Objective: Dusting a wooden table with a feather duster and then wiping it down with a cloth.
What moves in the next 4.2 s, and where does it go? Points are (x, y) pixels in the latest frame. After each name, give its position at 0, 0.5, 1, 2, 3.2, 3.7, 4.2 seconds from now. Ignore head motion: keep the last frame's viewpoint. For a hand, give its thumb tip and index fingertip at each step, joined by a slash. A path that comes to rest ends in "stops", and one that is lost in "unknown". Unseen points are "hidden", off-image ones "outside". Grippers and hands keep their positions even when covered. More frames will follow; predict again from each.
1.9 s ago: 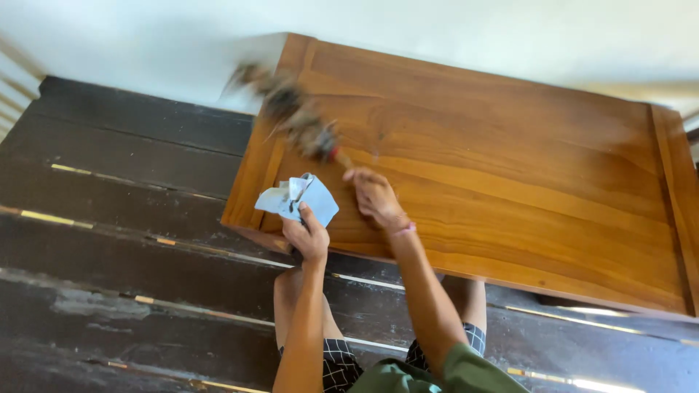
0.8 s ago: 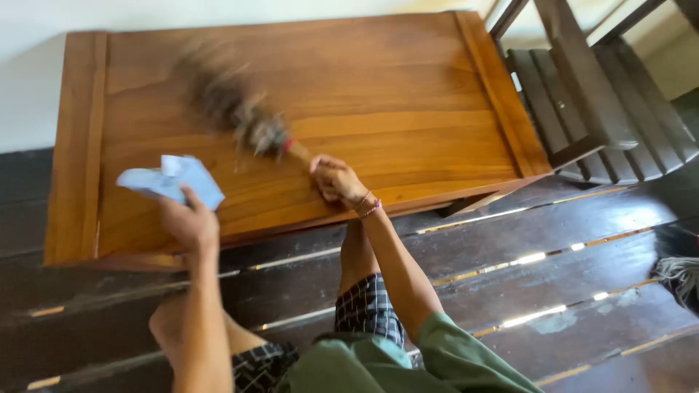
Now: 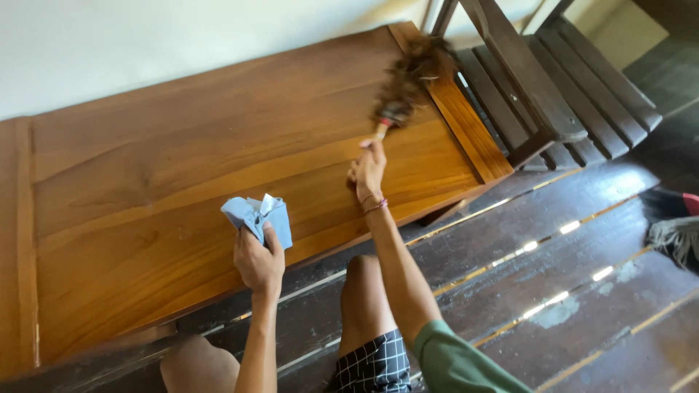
feather duster: (402, 93) (399, 108) (355, 168) (430, 259) (401, 244) (360, 255) (372, 249)
light blue cloth with white tag: (264, 221) (264, 221) (262, 225) (262, 235) (260, 240) (137, 276) (140, 281)
light blue cloth with printed text: (240, 212) (239, 213) (237, 217) (236, 224) (234, 225) hidden hidden
left hand: (266, 223)/(260, 232) (266, 222)/(260, 232) (264, 231)/(254, 231) (261, 241)/(257, 243) (248, 247)/(241, 234) (103, 288)/(103, 277) (101, 297)/(106, 288)
right hand: (362, 150)/(362, 143) (361, 170)/(358, 164) (349, 261)/(349, 257) (360, 353)/(341, 363) (361, 297)/(353, 302) (360, 275)/(353, 285) (363, 273)/(356, 275)

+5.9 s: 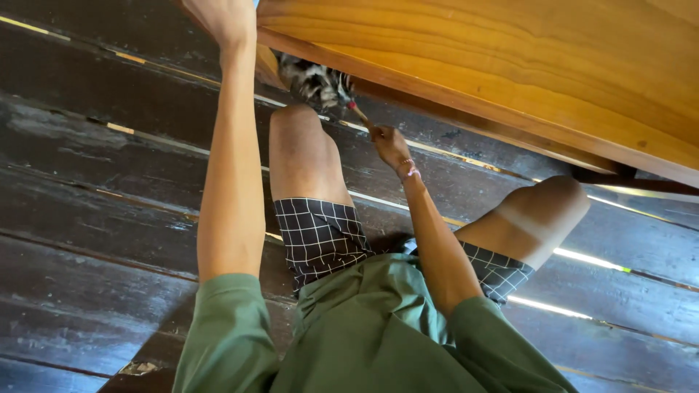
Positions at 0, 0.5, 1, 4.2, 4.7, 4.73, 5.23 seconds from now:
feather duster: (325, 87) (378, 96) (403, 102) (549, 176) (538, 189) (542, 189) (580, 172)
right hand: (375, 130)/(373, 138) (387, 145)/(382, 150) (391, 146)/(387, 156) (472, 174)/(463, 176) (467, 177)/(480, 182) (472, 180)/(494, 185) (592, 160)/(576, 162)

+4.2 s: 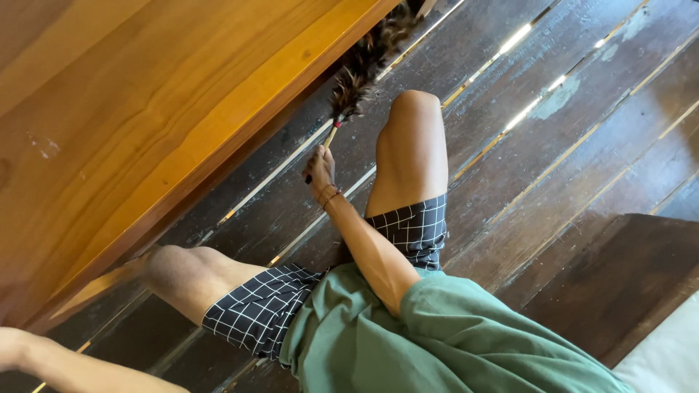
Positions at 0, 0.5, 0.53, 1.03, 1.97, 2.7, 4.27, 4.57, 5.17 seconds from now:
feather duster: (360, 79) (368, 94) (368, 93) (360, 61) (261, 134) (177, 226) (359, 62) (396, 33) (424, 33)
light blue cloth with white tag: hidden hidden hidden outside outside outside outside (28, 213) (76, 184)
right hand: (322, 145)/(318, 154) (323, 150)/(336, 139) (325, 148)/(343, 131) (350, 48)/(351, 56) (276, 109)/(283, 128) (199, 197)/(208, 214) (359, 78)/(367, 99) (401, 48)/(396, 52) (401, 86)/(408, 69)

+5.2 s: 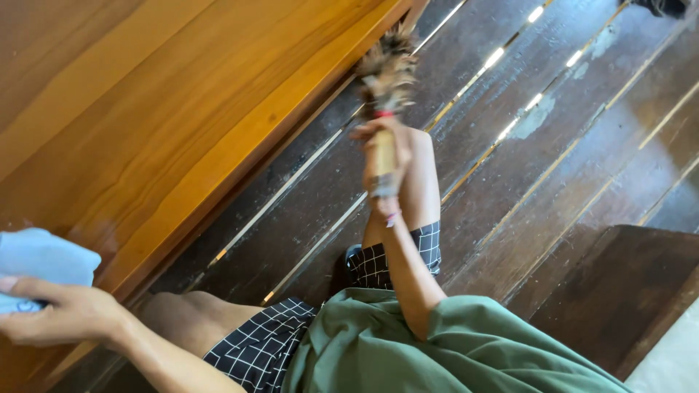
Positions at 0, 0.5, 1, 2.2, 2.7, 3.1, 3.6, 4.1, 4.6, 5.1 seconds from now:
feather duster: (387, 87) (413, 100) (390, 61) (355, 79) (276, 94) (219, 141) (79, 273) (127, 317) (186, 277) (168, 307)
light blue cloth with white tag: (49, 260) (59, 259) (60, 262) (48, 266) (22, 268) outside outside outside outside (143, 384)
left hand: (0, 287)/(28, 299) (16, 284)/(30, 290) (23, 286)/(25, 283) (4, 293)/(20, 298) (1, 291)/outside outside outside outside outside outside
right hand: (369, 137)/(374, 120) (366, 140)/(375, 140) (359, 107)/(350, 104) (307, 140)/(308, 141) (284, 196)/(281, 197) (240, 232)/(237, 234) (194, 274)/(177, 265) (194, 268)/(192, 270) (247, 249)/(242, 249) (184, 308)/(179, 314)

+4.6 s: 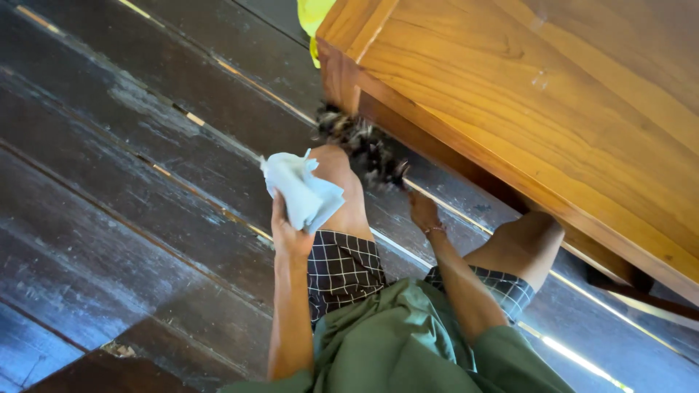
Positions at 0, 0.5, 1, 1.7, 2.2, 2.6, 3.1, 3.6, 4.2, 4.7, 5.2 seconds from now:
feather duster: (366, 147) (406, 166) (415, 176) stops
light blue cloth with white tag: (304, 191) (375, 176) (421, 195) (539, 237) (543, 259) (522, 240) (531, 122) (514, 113) outside outside outside
light blue cloth with printed text: (293, 175) (361, 153) (405, 169) (485, 152) (538, 121) (538, 121) hidden hidden hidden hidden hidden
left hand: (271, 192)/(287, 180) (374, 183)/(365, 158) (405, 202)/(398, 174) (468, 163)/(466, 128) (550, 224)/(544, 175) (506, 236)/(504, 232) (487, 125)/(450, 81) (454, 53)/(449, 27) (456, 19)/outside (448, 24)/(438, 11) (434, 27)/(433, 12)
right hand: (412, 200)/(408, 195) (432, 190)/(421, 185) (421, 221)/(436, 196) (609, 250)/(602, 230) (630, 283)/(613, 270) (572, 248)/(578, 239) (611, 127)/(674, 105) (472, 111)/(492, 69) outside outside outside

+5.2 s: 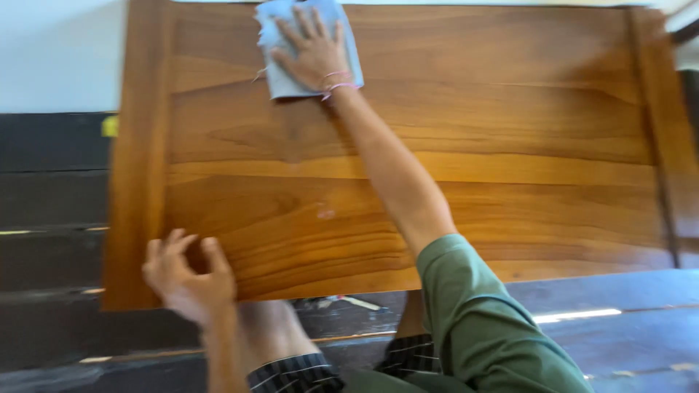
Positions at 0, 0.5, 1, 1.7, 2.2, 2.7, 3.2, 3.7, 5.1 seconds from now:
light blue cloth with white tag: (309, 49) (558, 87) (604, 158) (237, 190) (532, 163) (457, 196) (266, 278) (351, 216) (332, 205)
left hand: (205, 243)/(192, 239) (198, 246)/(192, 246) (208, 243)/(200, 247) (220, 241)/(193, 229) (223, 240)/(192, 234) (214, 242)/(187, 238) (172, 265)/(168, 243) (173, 259)/(170, 247) (183, 257)/(177, 258)
right hand: (273, 51)/(279, 17) (537, 63)/(553, 49) (579, 137)/(604, 118) (199, 216)/(196, 179) (505, 148)/(510, 145) (441, 199)/(441, 185) (237, 296)/(223, 270) (321, 223)/(317, 197) (301, 212)/(301, 184)

